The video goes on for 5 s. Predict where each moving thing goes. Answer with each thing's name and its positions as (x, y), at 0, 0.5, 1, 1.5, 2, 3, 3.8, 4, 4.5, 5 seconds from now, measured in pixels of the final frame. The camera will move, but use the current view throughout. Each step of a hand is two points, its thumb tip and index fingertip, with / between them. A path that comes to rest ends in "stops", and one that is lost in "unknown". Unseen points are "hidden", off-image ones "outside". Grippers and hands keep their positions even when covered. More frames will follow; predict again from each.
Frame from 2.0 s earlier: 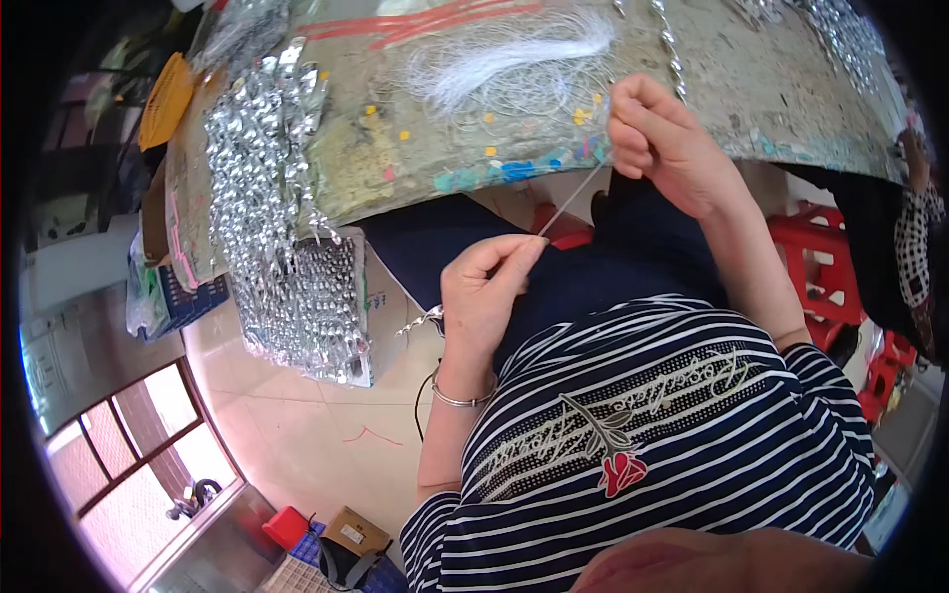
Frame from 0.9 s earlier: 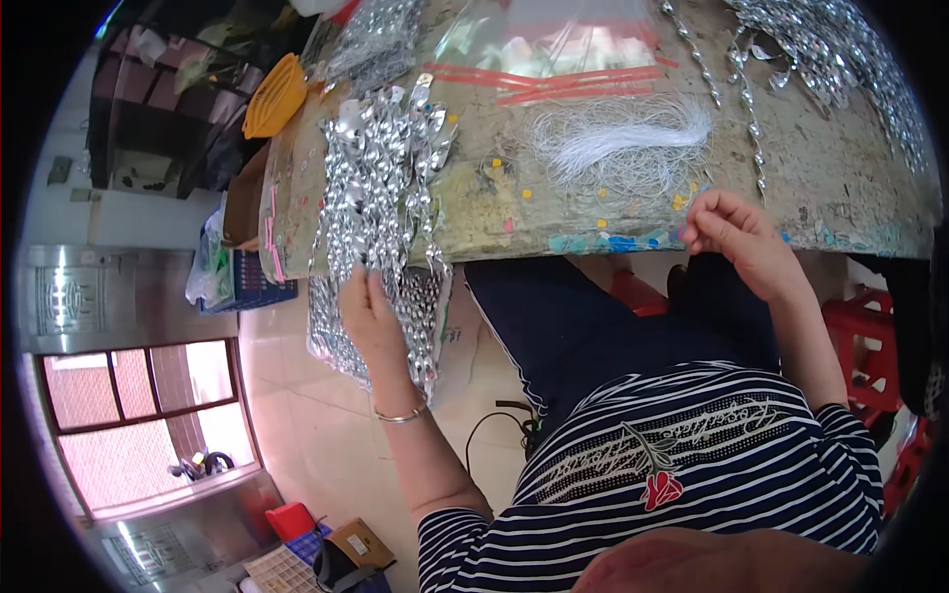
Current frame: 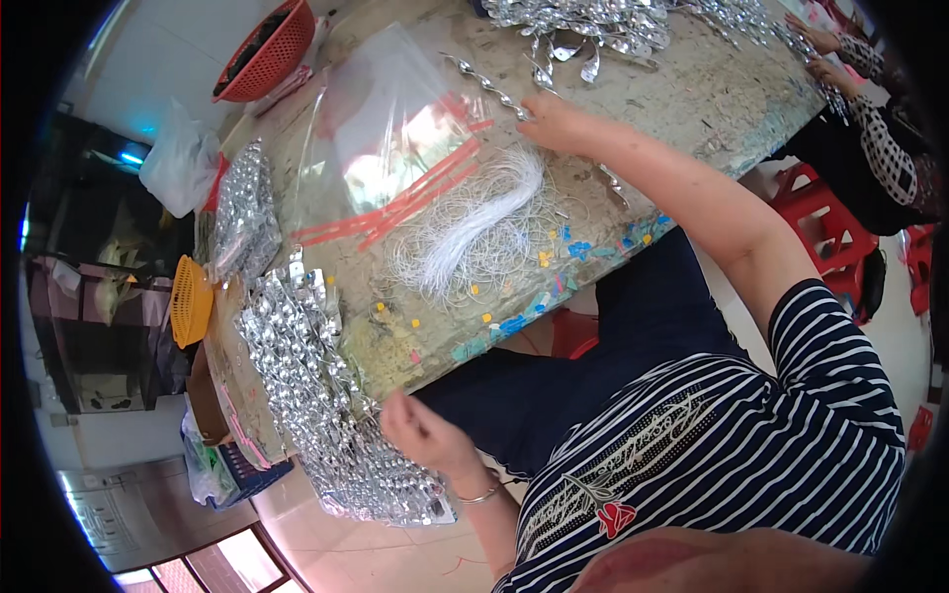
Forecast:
silver twisted metal strip: (492, 89) (475, 92) (406, 336) (506, 370) (503, 384) (504, 386) (484, 396) (473, 396) (512, 378) (503, 385)
thin white string: hidden hidden hidden hidden hidden (588, 157) (549, 318) (554, 306) (540, 366) (535, 371)
left hand: (410, 403)/(395, 390) (467, 371)/(455, 350) (404, 329)/(390, 302) (505, 365)/(508, 347) (505, 377)/(510, 361) (515, 375)/(513, 359) (503, 382)/(506, 373) (493, 379)/(495, 371) (531, 372)/(534, 369) (526, 377)/(529, 371)
right hand: (521, 123)/(527, 114) (522, 138)/(525, 137) (555, 210)/(550, 197) (558, 129)/(558, 125) (562, 102)/(565, 104) (598, 138)/(599, 148) (592, 259)/(596, 267) (614, 229)/(619, 239) (562, 366)/(540, 347) (550, 377)/(554, 377)

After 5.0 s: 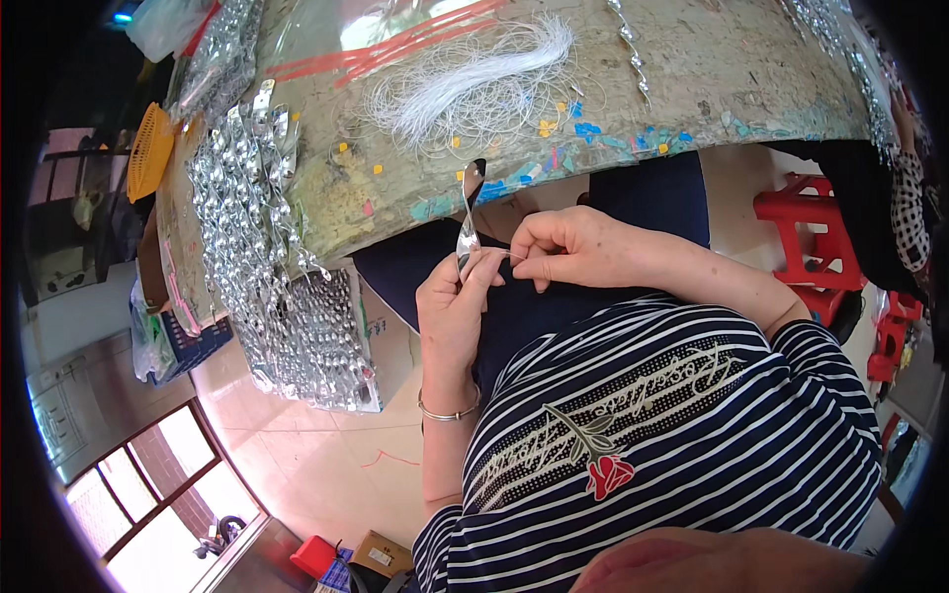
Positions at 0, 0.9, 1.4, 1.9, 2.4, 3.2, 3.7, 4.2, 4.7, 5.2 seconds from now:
silver twisted metal strip: (467, 258) (505, 255) (487, 236) (476, 236) (480, 237) (467, 239) (474, 240) (477, 244) (485, 245) (498, 254)
thin white string: (506, 255) (493, 185) (494, 188) (495, 207) (495, 217) (492, 209) (496, 203) (500, 208) (496, 223) (499, 217)
left hand: (493, 258)/(498, 254) (503, 254)/(521, 236) (497, 248)/(487, 213) (494, 248)/(474, 205) (493, 251)/(480, 214) (479, 254)/(466, 220) (485, 259)/(475, 226) (486, 262)/(478, 230) (498, 263)/(483, 226) (513, 278)/(494, 226)
right hand: (523, 265)/(526, 268) (522, 189)/(510, 211) (540, 185)/(520, 193) (538, 226)/(531, 231) (540, 226)/(536, 228) (546, 214)/(538, 223) (545, 213)/(536, 222) (548, 201)/(539, 211) (533, 230)/(533, 233) (522, 224)/(521, 224)

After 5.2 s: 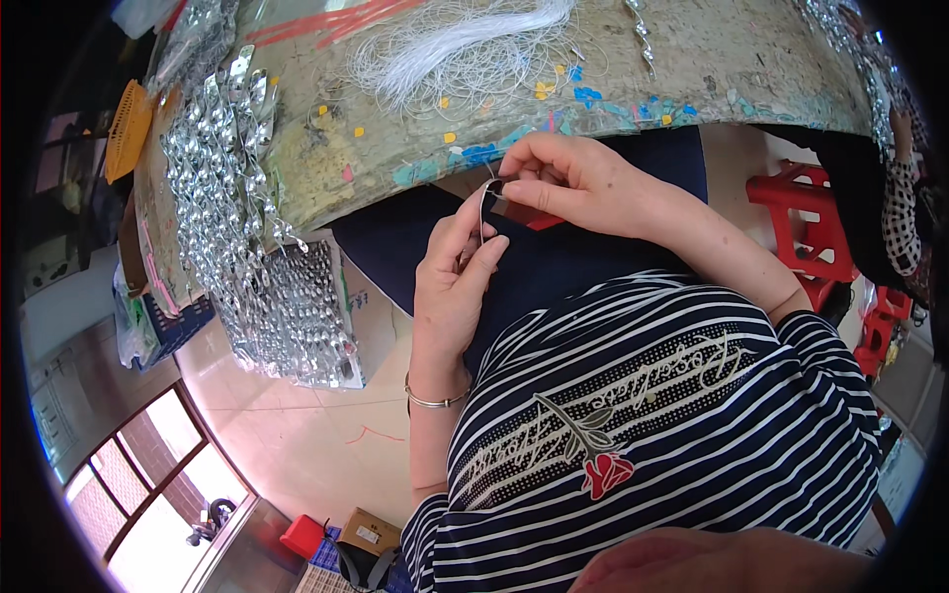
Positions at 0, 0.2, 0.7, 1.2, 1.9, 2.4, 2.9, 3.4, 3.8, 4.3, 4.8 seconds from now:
silver twisted metal strip: (486, 222) (485, 224) (482, 259) (469, 276) (452, 299) (413, 357) (414, 349) stops
thin white string: (489, 182) (500, 199) (516, 204) (524, 224) (521, 213) (516, 195) (523, 189) (515, 202) (514, 201) (513, 187) (515, 196)
left hand: (502, 249)/(483, 193) (501, 250)/(485, 193) (507, 258)/(505, 209) (514, 219)/(512, 196) (461, 253)/(463, 243) (505, 213)/(512, 205) (514, 221)/(521, 209) (518, 224)/(526, 214) (514, 226)/(519, 209) (503, 206)/(507, 195) (506, 216)/(511, 206)
right hand: (514, 190)/(513, 190) (512, 175)/(507, 194) (508, 170)/(501, 192) (504, 196)/(497, 206) (588, 158)/(593, 161) (531, 178)/(538, 175) (531, 149)/(528, 157) (524, 187)/(515, 184) (518, 183)/(515, 179) (519, 170)/(509, 175) (529, 182)/(515, 189)

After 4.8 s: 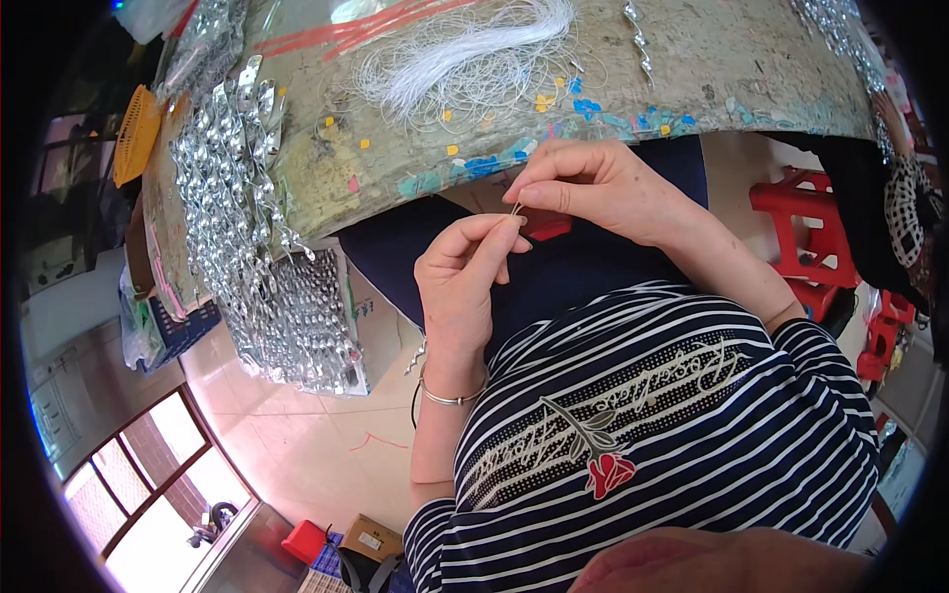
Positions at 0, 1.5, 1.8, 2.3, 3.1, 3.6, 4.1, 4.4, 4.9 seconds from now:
right hand: (530, 194)/(516, 201) (532, 190)/(514, 195) (526, 201)/(521, 208) (531, 194)/(514, 200) (555, 177)/(555, 194) (534, 226)/(533, 224) (528, 200)/(535, 204) (513, 204)/(519, 206) (522, 214)/(518, 207)

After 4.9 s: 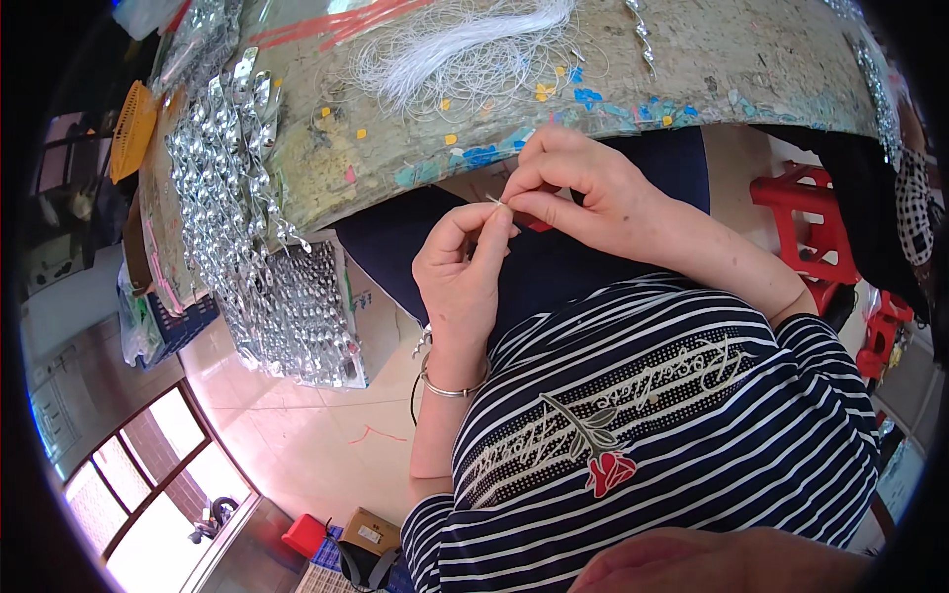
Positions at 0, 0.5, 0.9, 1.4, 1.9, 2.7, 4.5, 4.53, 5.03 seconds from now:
silver twisted metal strip: (423, 339) (428, 333) (424, 339) (424, 339) (422, 342) (412, 351) (216, 233) (209, 224) hidden
silver twisted metal strip: (641, 24) (641, 24) (641, 24) (641, 24) (641, 24) (641, 24) (641, 24) (641, 24) outside
left hand: (502, 216)/(504, 207) (508, 217)/(505, 214) (500, 213)/(506, 207) (507, 217)/(505, 208) (511, 218)/(511, 208) (514, 219)/(512, 207) (223, 257)/(217, 253) (219, 250)/(212, 245) (209, 226)/(197, 206)
right hand: (523, 204)/(518, 196) (526, 206)/(528, 196) (522, 204)/(528, 198) (518, 199)/(522, 199) (523, 198)/(525, 200) (528, 206)/(530, 208) (596, 82)/(575, 89) (597, 85)/(577, 91) (647, 20)/(648, 9)

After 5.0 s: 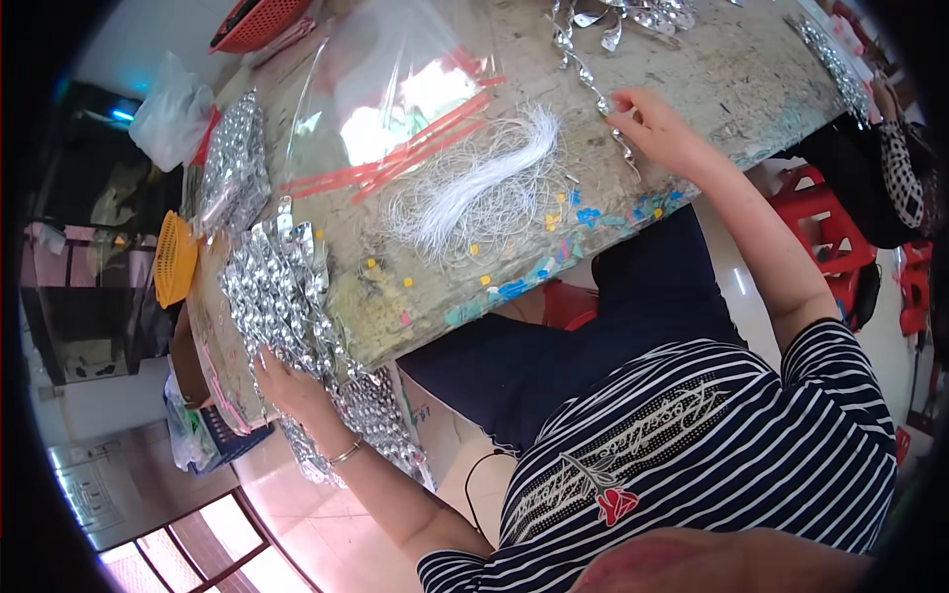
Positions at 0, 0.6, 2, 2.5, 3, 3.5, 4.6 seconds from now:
silver twisted metal strip: (590, 83) (476, 235) (499, 344) (510, 347) (521, 347) (529, 347) (493, 335)
thin white string: hidden hidden hidden (642, 114) (642, 113) (605, 117) (488, 293)
left hand: (278, 362)/(263, 345) (382, 271)/(350, 243) (502, 327)/(502, 312) (512, 335)/(510, 321) (522, 340)/(520, 326) (532, 341)/(530, 328) (512, 340)/(480, 301)
right hand: (613, 120)/(611, 106) (541, 262)/(525, 238) (600, 76)/(594, 78) (642, 97)/(643, 100) (636, 99)/(636, 95) (600, 103)/(604, 98) (527, 303)/(501, 276)

